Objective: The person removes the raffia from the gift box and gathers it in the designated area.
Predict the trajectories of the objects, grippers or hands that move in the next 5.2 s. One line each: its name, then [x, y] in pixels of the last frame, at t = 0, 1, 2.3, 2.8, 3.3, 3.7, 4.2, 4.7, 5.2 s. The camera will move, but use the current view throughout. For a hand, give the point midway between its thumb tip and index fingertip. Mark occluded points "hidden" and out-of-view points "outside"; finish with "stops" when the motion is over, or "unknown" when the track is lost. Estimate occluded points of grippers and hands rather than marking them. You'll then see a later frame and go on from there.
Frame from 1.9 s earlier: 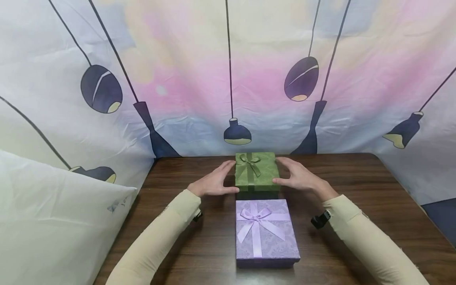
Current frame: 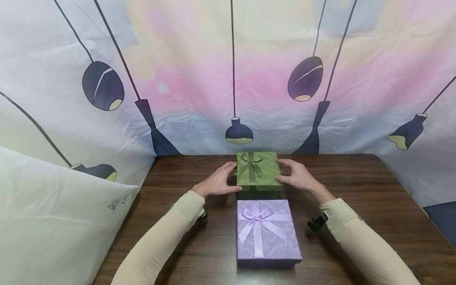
green gift box lid with bow: [259, 170] [259, 169] [259, 166] [258, 164] [257, 162] [254, 159] [253, 158] [250, 156] [248, 155]
left hand: [234, 175] [233, 174] [233, 172] [231, 171] [230, 169] [228, 167] [225, 165] [223, 163] [221, 160]
right hand: [271, 169] [271, 167] [273, 162] [273, 161] [273, 158] [271, 155] [269, 152] [267, 151] [265, 149]

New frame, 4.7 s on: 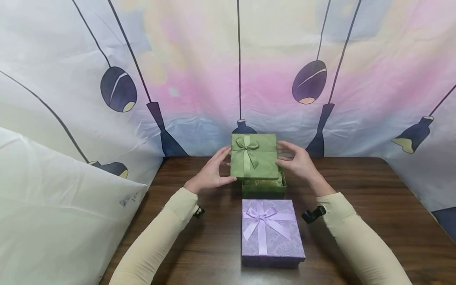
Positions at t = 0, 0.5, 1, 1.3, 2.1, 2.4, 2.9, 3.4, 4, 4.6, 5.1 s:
green gift box lid with bow: [254, 156] [252, 155] [252, 154] [250, 150] [248, 150] [247, 149] [244, 149] [241, 149] [234, 153] [229, 156] [224, 159]
left hand: [229, 163] [226, 160] [225, 155] [222, 151] [220, 147] [218, 146] [215, 147] [212, 148] [205, 152] [200, 157] [196, 159]
right hand: [271, 151] [269, 150] [270, 145] [268, 141] [267, 140] [266, 140] [263, 142] [260, 146] [252, 152] [245, 154] [241, 158]

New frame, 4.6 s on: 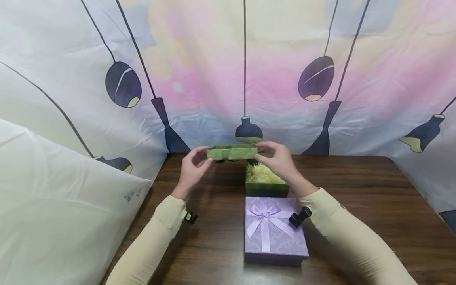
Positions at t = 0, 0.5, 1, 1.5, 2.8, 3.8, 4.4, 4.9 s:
green gift box lid with bow: [233, 153] [228, 156] [224, 156] [220, 157] [212, 167] [211, 172] [210, 175] [210, 177]
left hand: [204, 154] [200, 155] [196, 157] [191, 159] [186, 170] [183, 175] [184, 178] [183, 180]
right hand: [250, 151] [245, 156] [241, 155] [236, 158] [227, 167] [224, 172] [224, 176] [223, 177]

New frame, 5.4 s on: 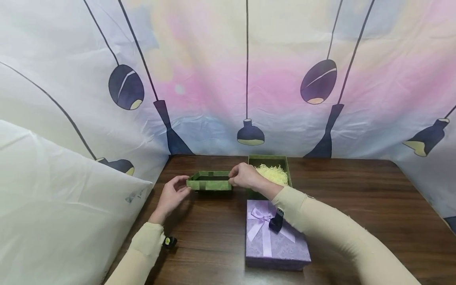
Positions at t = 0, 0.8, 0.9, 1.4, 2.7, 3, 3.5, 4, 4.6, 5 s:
bunch of yellow raffia: [272, 176] [272, 176] [272, 176] [272, 176] [272, 176] [264, 170] stops
left hand: [184, 184] [197, 178] [202, 177] [217, 175] [242, 171] [245, 171] stops
right hand: [223, 182] [233, 172] [236, 169] [246, 166] [254, 174] [253, 174] [253, 174] [254, 177] stops

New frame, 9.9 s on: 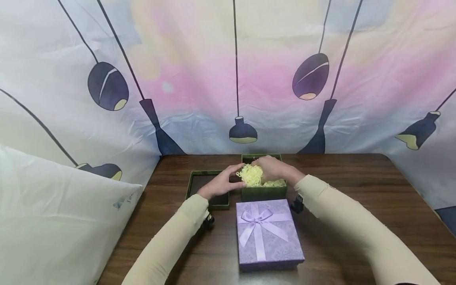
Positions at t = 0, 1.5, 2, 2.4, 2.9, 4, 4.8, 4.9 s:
bunch of yellow raffia: [255, 177] [260, 169] [264, 167] [273, 166] [282, 164] [307, 169] [315, 176] [315, 178]
right hand: [251, 174] [253, 164] [258, 159] [266, 157] [275, 155] [300, 158] [308, 166] [308, 168]

